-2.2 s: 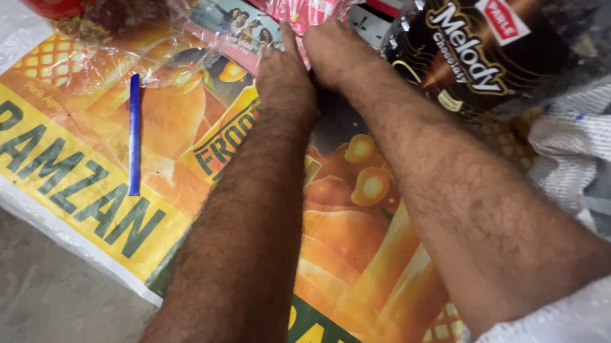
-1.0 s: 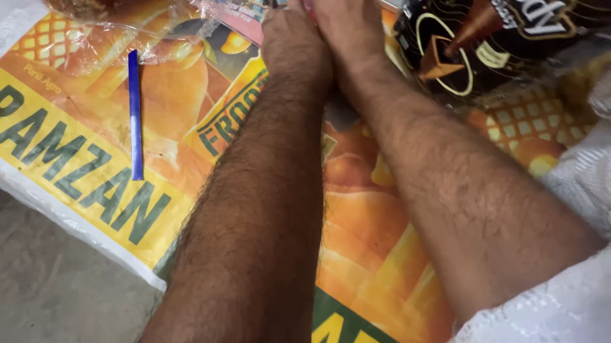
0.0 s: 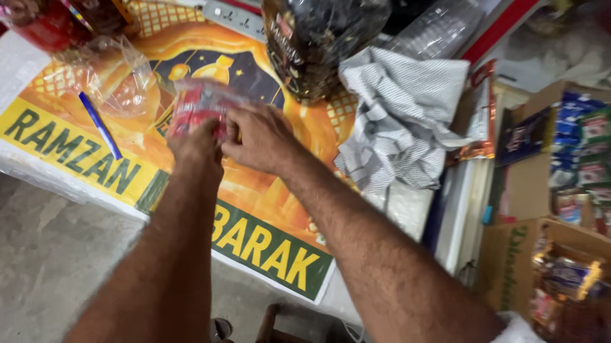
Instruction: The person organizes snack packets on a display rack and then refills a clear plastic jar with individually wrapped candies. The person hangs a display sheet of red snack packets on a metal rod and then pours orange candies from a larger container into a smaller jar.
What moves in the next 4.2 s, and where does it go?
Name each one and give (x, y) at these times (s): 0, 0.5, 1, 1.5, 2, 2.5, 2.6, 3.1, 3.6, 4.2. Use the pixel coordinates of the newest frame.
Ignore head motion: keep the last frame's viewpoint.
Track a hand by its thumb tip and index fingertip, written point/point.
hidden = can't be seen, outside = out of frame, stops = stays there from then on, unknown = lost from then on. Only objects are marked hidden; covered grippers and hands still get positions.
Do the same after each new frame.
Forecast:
Pass Pass display sheet of red packets: (210, 107) (257, 121) (255, 113) (258, 106) (270, 106) (273, 99) (272, 99) (243, 142) (241, 140) (212, 136)
single red Pass Pass packet: hidden hidden (249, 123) (249, 123) (255, 146) (248, 138) (258, 141) (259, 121) (254, 139) (248, 162)
left hand: (217, 117)/(202, 122) (246, 94)/(250, 89) (241, 145)/(234, 123) (253, 139)/(238, 118) (239, 152)/(229, 128) (219, 114)/(217, 111) (210, 104)/(209, 101) (196, 82)/(201, 83) (193, 84)/(186, 61) (148, 59)/(122, 43)
right hand: (229, 145)/(238, 132) (273, 108)/(276, 107) (290, 85)/(290, 66) (307, 114)/(292, 65) (264, 149)/(254, 130) (260, 124)/(260, 108) (268, 120)/(269, 101) (263, 114)/(264, 103) (266, 140)/(252, 112) (248, 142)/(250, 111)

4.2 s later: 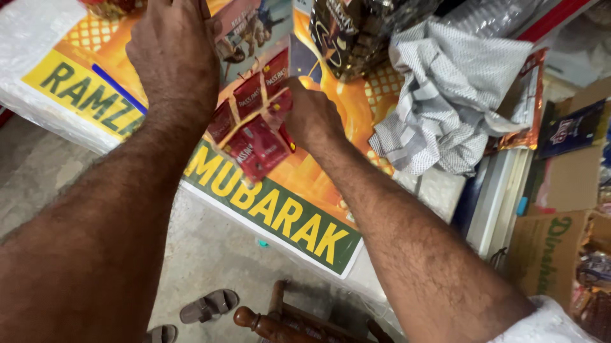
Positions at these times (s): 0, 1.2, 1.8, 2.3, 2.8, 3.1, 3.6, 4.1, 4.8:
Pass Pass display sheet of red packets: (253, 100) (264, 119) (277, 97) (332, 96) (325, 80) (384, 11) hidden hidden hidden
single red Pass Pass packet: (282, 129) hidden (316, 57) (361, 30) outside outside hidden hidden hidden
left hand: (211, 20)/(193, 2) (236, 25)/(214, 16) (279, 17)/(253, 6) (298, 47)/outside (291, 6)/outside outside unknown
right hand: (281, 112)/(285, 84) (273, 83)/(272, 80) (310, 54)/outside outside outside outside unknown

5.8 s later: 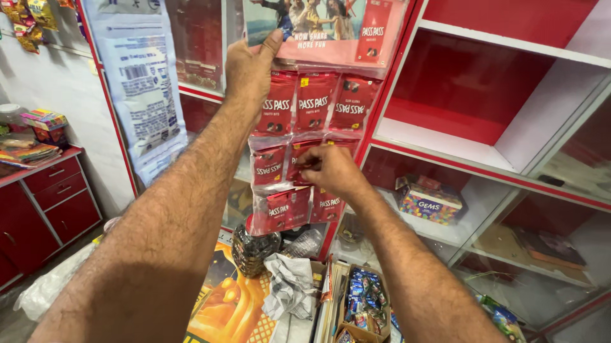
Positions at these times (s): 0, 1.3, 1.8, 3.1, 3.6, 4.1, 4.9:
Pass Pass display sheet of red packets: (310, 114) (310, 115) (310, 116) (316, 112) (320, 109) (320, 110) (292, 111)
single red Pass Pass packet: (302, 170) (299, 183) (303, 175) hidden hidden hidden hidden
left hand: (280, 33)/(281, 35) (278, 36)/(282, 42) (279, 37)/(287, 49) (283, 33)/(285, 46) (287, 35)/(291, 41) (285, 34)/(291, 40) (271, 25)/(268, 34)
right hand: (304, 174)/(300, 162) (306, 176)/(311, 161) (325, 170)/(319, 163) (320, 193)/(310, 190) (306, 195)/(309, 175) (313, 194)/(314, 183) (337, 17)/outside

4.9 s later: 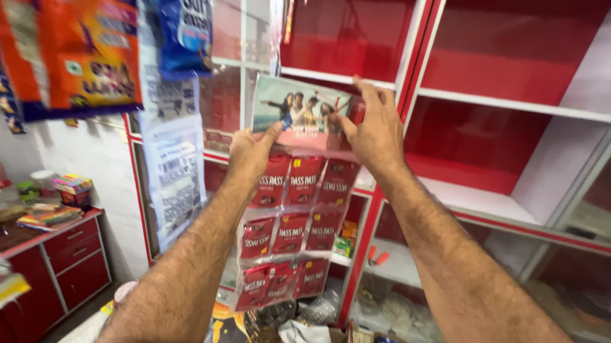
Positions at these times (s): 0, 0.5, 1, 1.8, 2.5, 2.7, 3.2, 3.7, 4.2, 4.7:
Pass Pass display sheet of red packets: (299, 191) (294, 196) (297, 211) (309, 222) (291, 225) (292, 221) (286, 224) (294, 216) (296, 211) (291, 210)
left hand: (280, 126)/(278, 129) (275, 131)/(269, 123) (284, 137)/(272, 120) (302, 106)/(296, 103) (299, 97)/(295, 101) (297, 98)/(293, 104) (302, 93)/(298, 97) (312, 95)/(300, 89) (301, 88)/(294, 76) (304, 105)/(295, 80)
right hand: (332, 119)/(356, 85) (328, 93)/(329, 96) (333, 82)/(331, 92) (317, 88)/(316, 98) (312, 87)/(313, 96) (313, 92)/(313, 95) (312, 97)/(312, 98) (315, 79)/(318, 80) (306, 82)/(315, 83) (305, 77)/(309, 75)

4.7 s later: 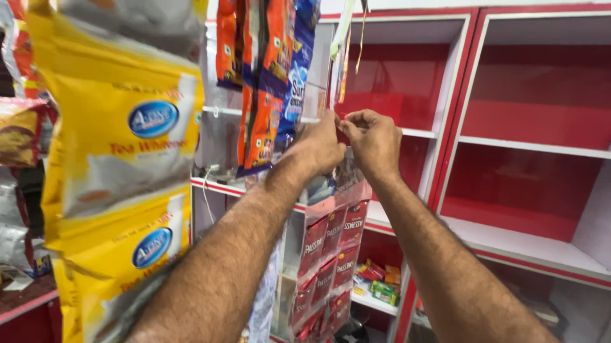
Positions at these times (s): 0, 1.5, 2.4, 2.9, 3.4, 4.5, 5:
Pass Pass display sheet of red packets: (330, 243) (299, 208) outside hidden hidden hidden hidden
left hand: (343, 146)/(335, 124) outside unknown
right hand: (344, 121)/(348, 120) outside unknown

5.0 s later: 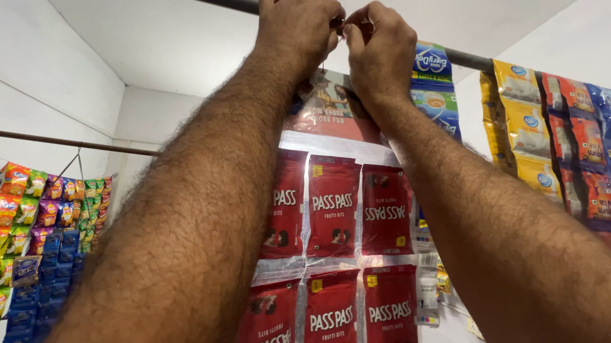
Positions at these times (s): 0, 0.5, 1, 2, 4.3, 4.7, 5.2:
Pass Pass display sheet of red packets: (332, 210) (320, 211) (316, 210) (305, 217) (305, 187) (313, 189) (319, 190)
left hand: (341, 36)/(338, 22) (333, 49)/(337, 15) (333, 44)/(335, 18) (338, 43)/(338, 7) outside (309, 5)/outside outside
right hand: (350, 25)/(355, 28) (342, 44)/(344, 50) (348, 42)/(350, 48) (337, 50)/(330, 47) (335, 20)/(357, 4) (334, 23)/(360, 12) (329, 19)/(358, 13)

